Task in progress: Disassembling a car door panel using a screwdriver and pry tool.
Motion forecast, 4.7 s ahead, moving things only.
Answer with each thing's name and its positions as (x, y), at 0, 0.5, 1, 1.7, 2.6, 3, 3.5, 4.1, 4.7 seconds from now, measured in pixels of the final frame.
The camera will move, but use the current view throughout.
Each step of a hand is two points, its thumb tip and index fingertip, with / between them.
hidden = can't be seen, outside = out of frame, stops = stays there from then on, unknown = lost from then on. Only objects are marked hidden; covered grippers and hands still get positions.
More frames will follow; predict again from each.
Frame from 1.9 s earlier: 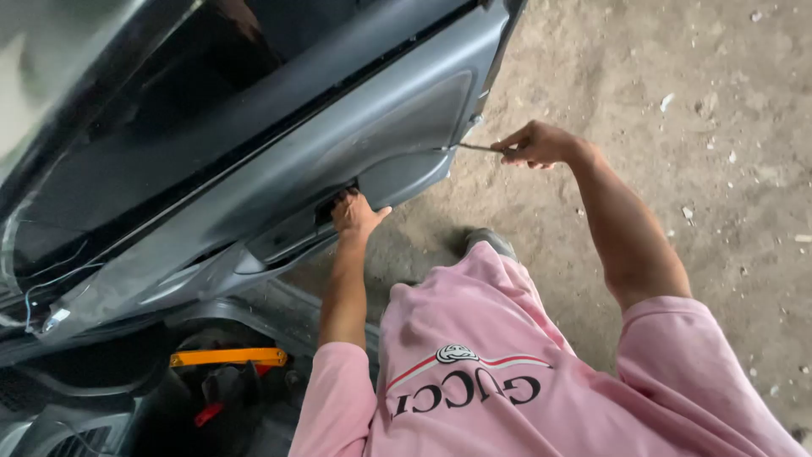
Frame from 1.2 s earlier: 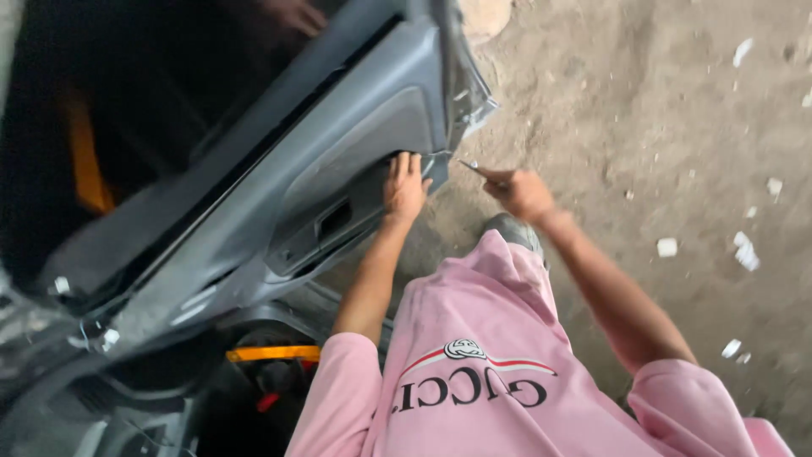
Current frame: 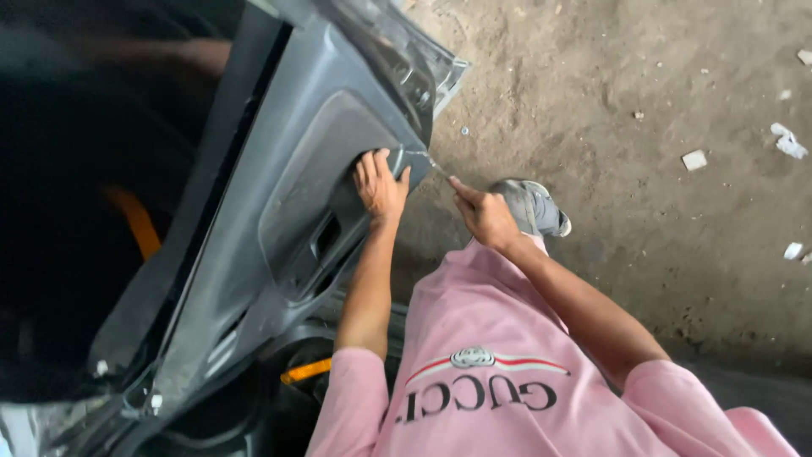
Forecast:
metal pry tool: (444, 175) (436, 175) (437, 159) (448, 140) (447, 206) (397, 250) (384, 248) (391, 244) (393, 251)
car door with grey inner panel: (241, 197) (243, 183) (231, 178) (238, 184) (244, 182) (231, 193) (232, 207) (238, 198) (240, 202)
left hand: (408, 169)/(386, 151) (360, 193)/(326, 205) (346, 191)/(315, 206) (387, 196)/(329, 202) (375, 222)/(331, 209) (369, 231)/(346, 223) (370, 237)/(347, 227) (362, 232)/(342, 217) (362, 234)/(343, 219)
right hand: (459, 200)/(453, 179) (442, 211)/(442, 180) (451, 186)/(436, 153) (482, 163)/(453, 137) (464, 232)/(455, 208) (410, 271)/(404, 252) (387, 269)/(387, 265) (398, 253)/(396, 244) (396, 256)/(388, 257)

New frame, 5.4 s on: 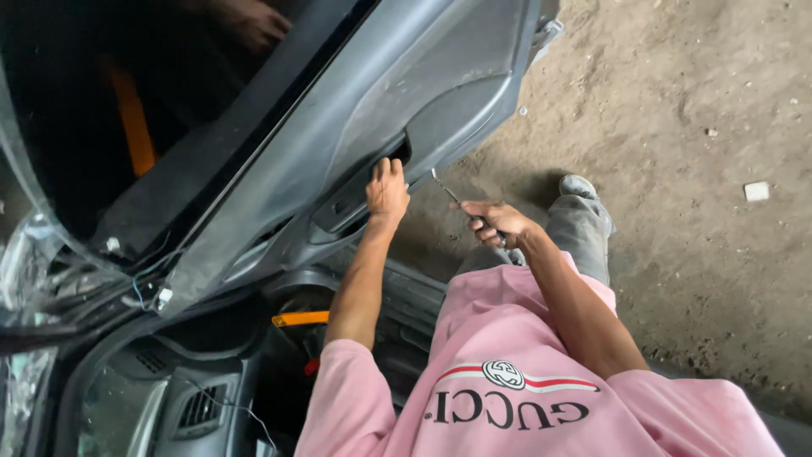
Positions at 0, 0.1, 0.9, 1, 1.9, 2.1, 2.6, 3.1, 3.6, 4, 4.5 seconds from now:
metal pry tool: (459, 203) (460, 203) (464, 206) (462, 206) (456, 203) (456, 205) (485, 229) (417, 218) (416, 231) (427, 226) (382, 196)
car door with grey inner panel: (304, 133) (306, 134) (327, 124) (328, 120) (338, 125) (339, 139) (318, 160) (318, 160) (317, 140) (322, 144) (335, 152)
left hand: (408, 187)/(396, 169) (407, 186)/(397, 170) (398, 178)/(397, 161) (403, 188)/(395, 163) (403, 183)/(398, 160) (397, 167)/(395, 158) (424, 285)/(414, 270) (398, 272)/(375, 256) (393, 180)/(390, 172) (387, 214)/(379, 201) (349, 215)/(355, 223)
right hand: (468, 205)/(455, 205) (466, 206)/(453, 208) (470, 207)/(469, 217) (466, 203)/(454, 205) (464, 202)/(453, 206) (460, 205)/(450, 206) (491, 239)/(493, 226) (426, 231)/(425, 225) (418, 229)/(414, 242) (434, 243)/(438, 232) (391, 204)/(404, 211)

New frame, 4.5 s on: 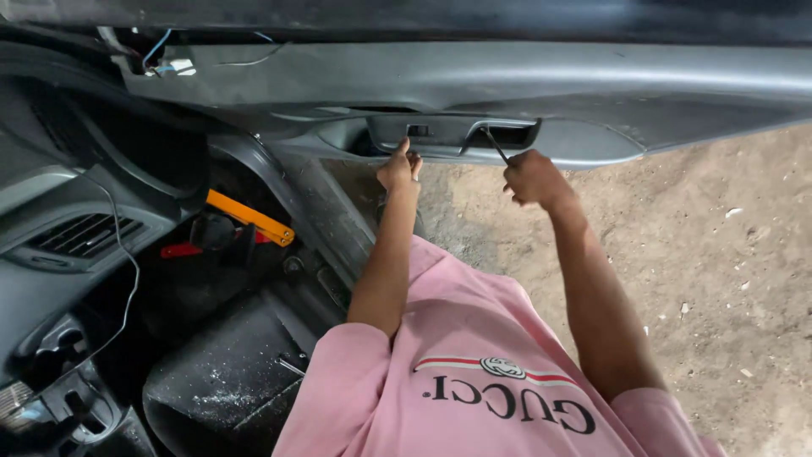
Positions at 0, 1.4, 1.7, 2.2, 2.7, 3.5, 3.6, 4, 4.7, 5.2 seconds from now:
metal pry tool: (502, 155) (495, 154) (489, 162) (498, 158) (526, 166) (527, 168) (534, 171) (458, 193) (378, 177) (361, 175)
car door with grey inner panel: (444, 70) (448, 68) (452, 75) (455, 71) (460, 85) (437, 72) (433, 69) (428, 64) (414, 65) (414, 65)
left hand: (405, 138)/(405, 149) (404, 131)/(415, 149) (418, 126)/(413, 161) (408, 125)/(406, 155) (402, 135)/(413, 149) (411, 131)/(378, 153) (407, 129)/(367, 153) (394, 120)/(363, 135) (388, 181)/(396, 193) (375, 178)/(386, 186)
right hand: (510, 169)/(508, 181) (501, 166)/(502, 168) (491, 173)/(488, 169) (503, 173)/(505, 174) (531, 168)/(526, 175) (535, 172)/(538, 181) (542, 177)/(543, 183) (474, 207)/(471, 199) (377, 191)/(371, 194) (366, 186)/(358, 180)

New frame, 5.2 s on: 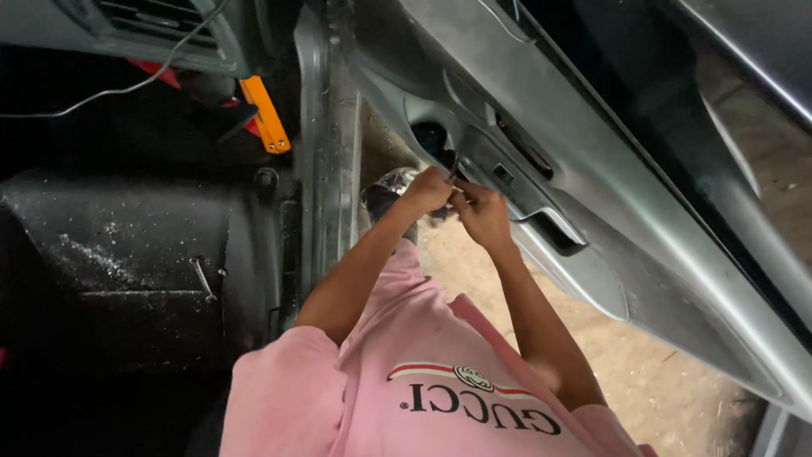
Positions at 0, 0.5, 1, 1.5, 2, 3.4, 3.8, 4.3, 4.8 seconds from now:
metal pry tool: (452, 175) (432, 162) (442, 177) (435, 181) (431, 219) (393, 201) (451, 239) (449, 252) (302, 223)
window switch trim panel: (520, 190) (510, 179) (514, 183) (521, 239) (497, 243) (476, 243) stops
left hand: (454, 184)/(455, 198) (439, 170)/(425, 178) (441, 179)/(423, 191) (441, 200)/(450, 219) (424, 242)/(426, 233) (408, 231)/(397, 231) (453, 244)/(463, 247) (457, 255)/(462, 253) (321, 251)/(311, 243)
right hand: (459, 193)/(452, 180) (481, 192)/(498, 162) (483, 193)/(497, 170) (501, 251)/(511, 246) (554, 255)/(531, 255) (502, 277)/(495, 273) (480, 283)/(469, 275) (462, 277)/(449, 289) (429, 291)/(424, 286)

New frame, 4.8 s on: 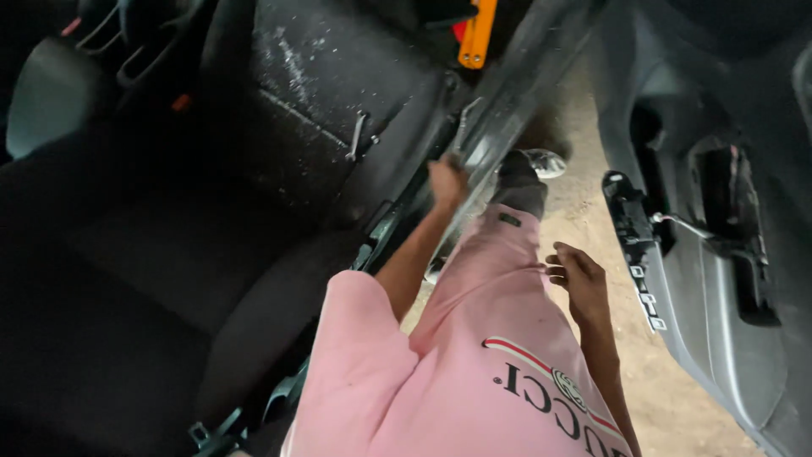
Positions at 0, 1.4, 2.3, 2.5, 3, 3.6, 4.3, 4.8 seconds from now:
car door with grey inner panel: (768, 216) (768, 216) (788, 208) (719, 232) (719, 232) (719, 232) hidden hidden
left hand: (459, 169)/(454, 157) (557, 318)/(553, 303) (693, 408)/(705, 403) (728, 430)/(722, 421) (718, 436)/(713, 429) outside outside outside
right hand: (564, 253)/(556, 247) outside outside outside outside outside outside outside

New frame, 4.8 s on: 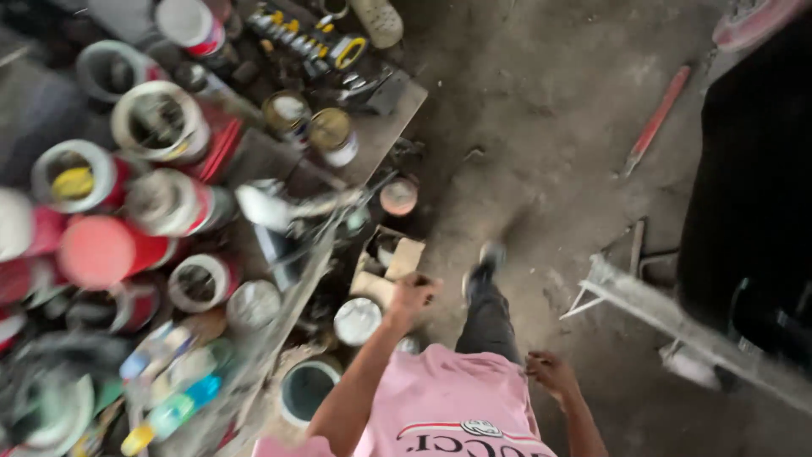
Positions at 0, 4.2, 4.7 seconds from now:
right hand: (529, 358)/(529, 356) outside outside

